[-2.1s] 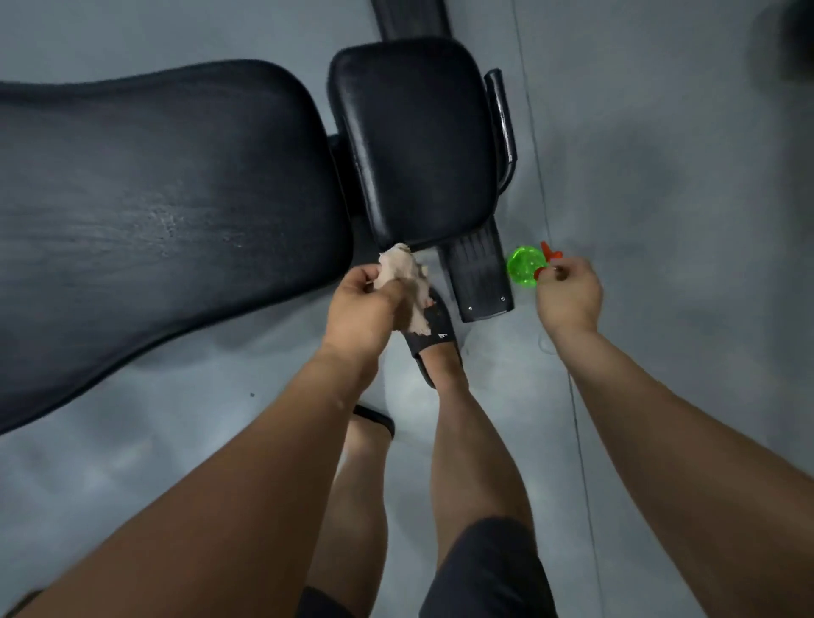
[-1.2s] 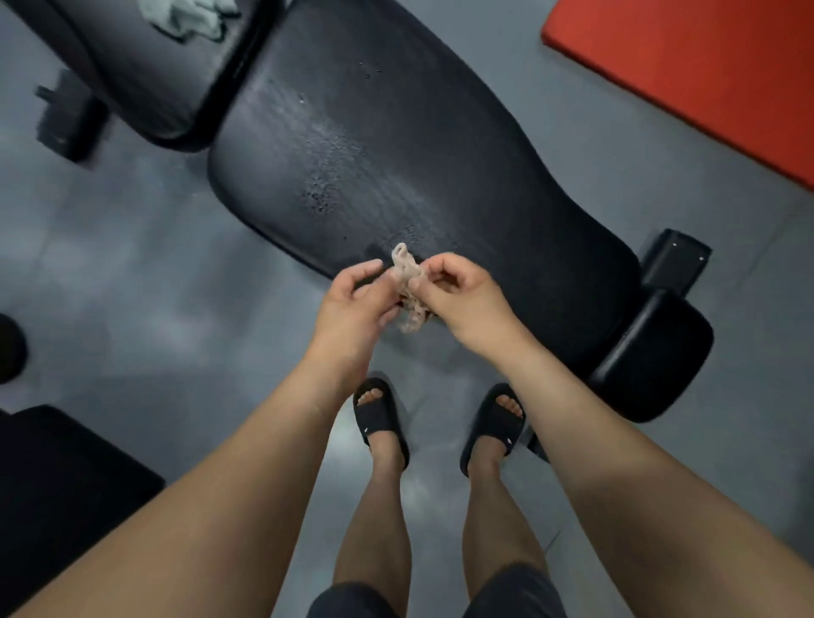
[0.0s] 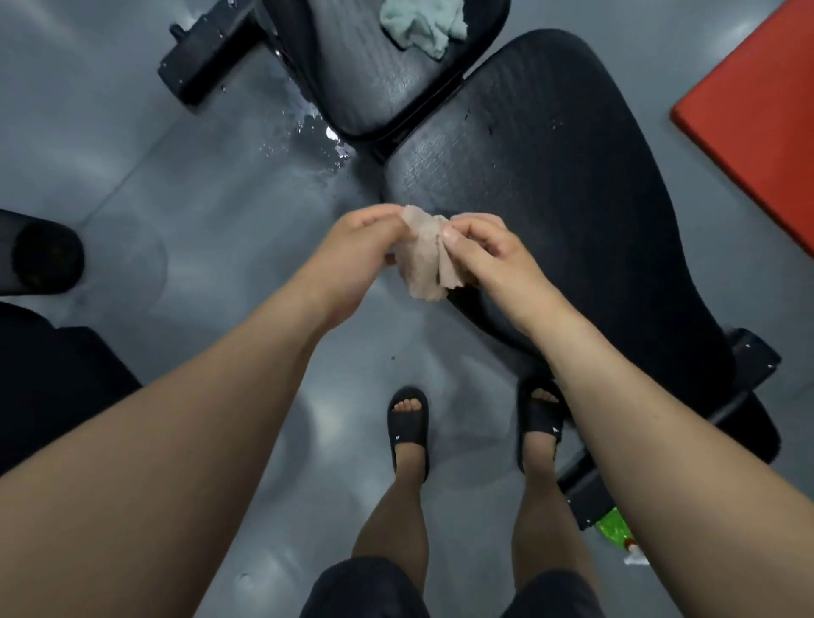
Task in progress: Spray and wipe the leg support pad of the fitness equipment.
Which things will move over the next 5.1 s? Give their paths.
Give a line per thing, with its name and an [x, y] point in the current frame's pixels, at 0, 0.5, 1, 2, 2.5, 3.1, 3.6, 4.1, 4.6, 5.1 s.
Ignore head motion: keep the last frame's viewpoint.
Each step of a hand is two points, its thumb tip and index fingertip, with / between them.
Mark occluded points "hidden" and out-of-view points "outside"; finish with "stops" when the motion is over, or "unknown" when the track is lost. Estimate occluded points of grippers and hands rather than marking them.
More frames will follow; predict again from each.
small beige cloth: [427, 254] [542, 174] [599, 5] [537, 22] [521, 33] [541, 68] [575, 54] [600, 50] [619, 72] [600, 79]
left hand: [408, 234]/[429, 236] [450, 189]/[439, 182] [484, 229]/[436, 131] [475, 228]/[435, 132] [480, 230]/[437, 129] [462, 218]/[435, 130] [463, 219]/[435, 131] [467, 221]/[436, 131] [475, 226]/[439, 131] [477, 228]/[439, 130]
right hand: [444, 236]/[435, 248] [546, 165]/[540, 161] [612, 25]/[591, 9] [539, 41]/[524, 40] [533, 55]/[514, 48] [562, 92]/[533, 74] [595, 75]/[571, 61] [614, 72]/[596, 62] [628, 91]/[614, 80] [607, 100]/[593, 84]

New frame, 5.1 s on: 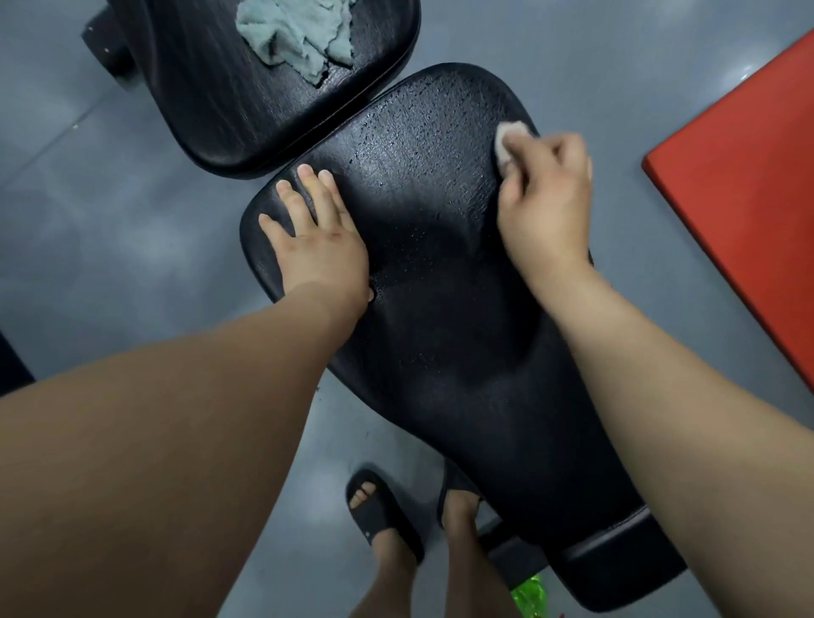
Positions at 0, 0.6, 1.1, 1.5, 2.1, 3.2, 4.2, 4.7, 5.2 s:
small beige cloth: [511, 143] [456, 142] [444, 154] [391, 220] [370, 163] [353, 139] [318, 150] [309, 248] [323, 293]
left hand: [368, 292]/[315, 176] [362, 288]/[312, 174] [362, 290]/[312, 172] [369, 295]/[312, 173] [373, 289]/[303, 174] [360, 281]/[245, 247] [320, 279]/[248, 250] [273, 294]/[241, 262] [274, 290]/[240, 263]
right hand: [518, 169]/[505, 146] [463, 167]/[448, 138] [462, 175]/[441, 149] [414, 244]/[388, 228] [389, 181]/[370, 166] [369, 154]/[352, 144] [326, 158]/[320, 150] [328, 244]/[312, 253] [333, 308]/[330, 294]

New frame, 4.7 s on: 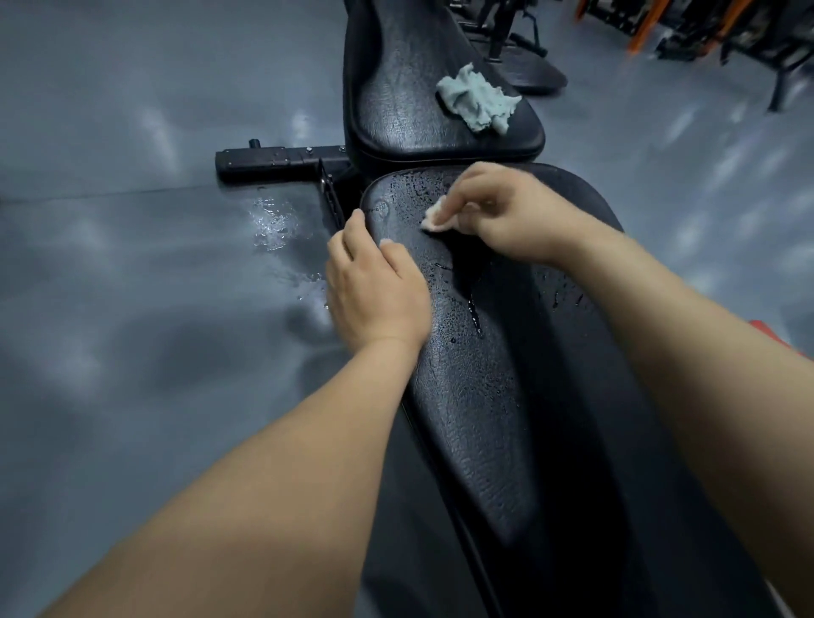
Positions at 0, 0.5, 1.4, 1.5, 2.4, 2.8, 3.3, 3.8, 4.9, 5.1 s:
small beige cloth: [439, 217] [447, 249] [368, 205] [390, 228] [433, 198] [473, 264] [408, 271] [393, 330] [487, 259] [479, 321]
left hand: [382, 241]/[355, 213] [379, 245]/[354, 213] [353, 246]/[354, 239] [352, 248]/[354, 239] [352, 244]/[357, 245] [370, 228]/[364, 243] [362, 233]/[368, 241] [302, 260]/[316, 256] [405, 252]/[388, 232] [406, 253]/[388, 237]
right hand: [458, 220]/[439, 222] [455, 264]/[442, 264] [397, 214]/[367, 218] [424, 237]/[395, 241] [460, 214]/[430, 209] [501, 278]/[469, 272] [432, 277]/[405, 280] [441, 333]/[398, 349] [506, 276]/[479, 264] [508, 333]/[479, 328]

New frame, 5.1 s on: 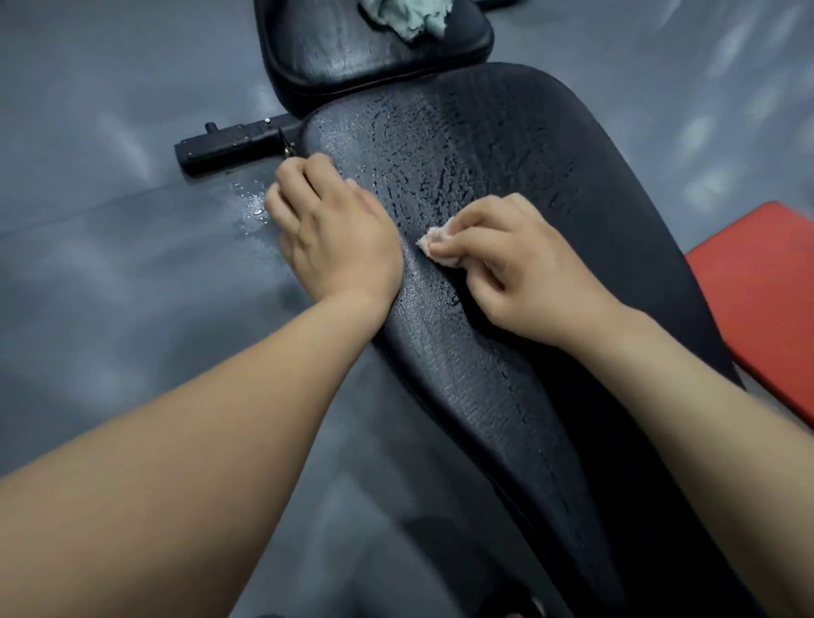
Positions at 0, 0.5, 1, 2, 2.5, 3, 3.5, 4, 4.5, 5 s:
small beige cloth: [439, 245] [564, 169] [513, 184] [449, 68] [594, 113] [633, 158] [613, 171] [468, 144] [637, 171] [565, 201]
left hand: [349, 188]/[329, 176] [355, 191]/[336, 187] [357, 193]/[335, 185] [389, 194]/[345, 190] [391, 191]/[345, 191] [391, 193]/[346, 187] [394, 193]/[373, 176] [395, 196]/[374, 180] stops
right hand: [471, 250]/[442, 252] [595, 178]/[555, 174] [525, 193]/[502, 185] [474, 86]/[450, 76] [598, 110]/[597, 113] [650, 145]/[656, 152] [634, 201]/[618, 184] [471, 187]/[448, 156] [637, 171]/[630, 194] [573, 215]/[564, 211]

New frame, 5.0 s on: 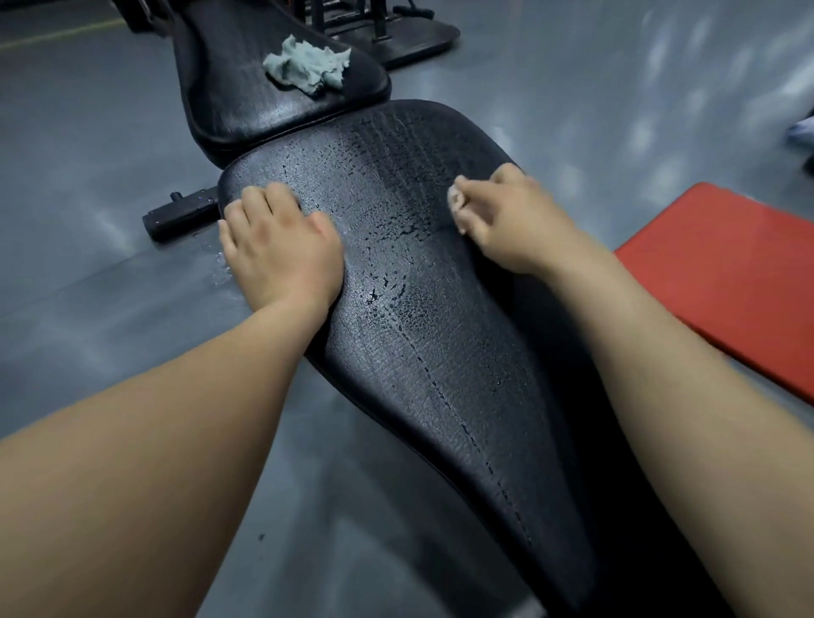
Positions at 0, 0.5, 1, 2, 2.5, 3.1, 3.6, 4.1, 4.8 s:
small beige cloth: [457, 201] [424, 218] [506, 203] [490, 166] [368, 263] [433, 236] [531, 228] [472, 248] [361, 342]
right hand: [464, 212]/[461, 211] [427, 225]/[429, 230] [508, 207]/[505, 213] [500, 176]/[495, 184] [378, 276]/[366, 264] [453, 260]/[429, 237] [544, 240]/[527, 242] [494, 269]/[466, 251] [403, 358]/[366, 341]

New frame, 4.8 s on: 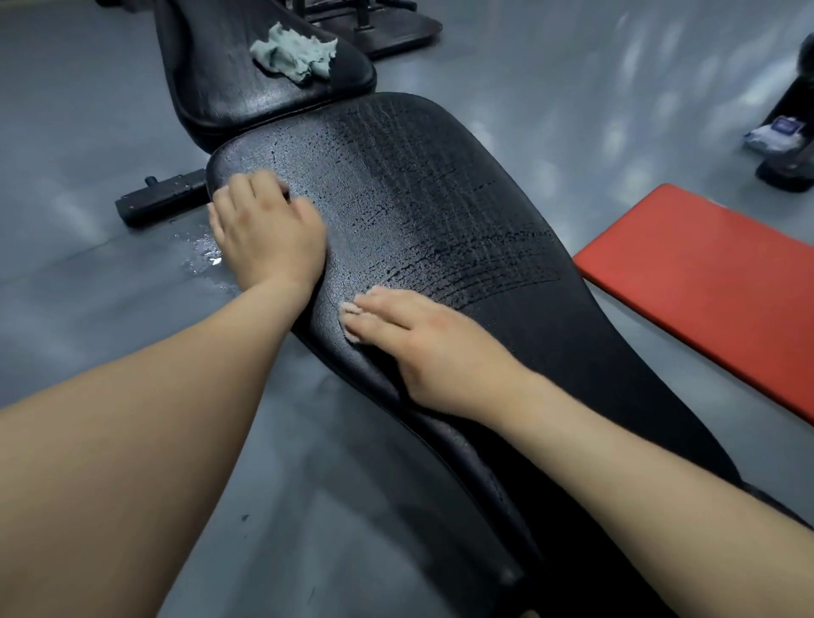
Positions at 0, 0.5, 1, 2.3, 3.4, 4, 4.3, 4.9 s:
small beige cloth: [350, 320] [342, 311] [318, 253] [432, 421] [493, 272] [542, 239] [485, 161] [528, 218]
left hand: [289, 203]/[275, 196] [282, 207]/[278, 203] [263, 215]/[281, 197] [360, 289]/[361, 255] [405, 337]/[388, 270] [405, 333]/[389, 266] [404, 333]/[388, 272] [397, 334]/[390, 270]
right hand: [390, 333]/[354, 320] [388, 306]/[340, 309] [359, 270]/[319, 264] [459, 423]/[441, 437] [511, 309]/[491, 278] [556, 280]/[538, 239] [497, 198]/[476, 169] [547, 257]/[504, 222]

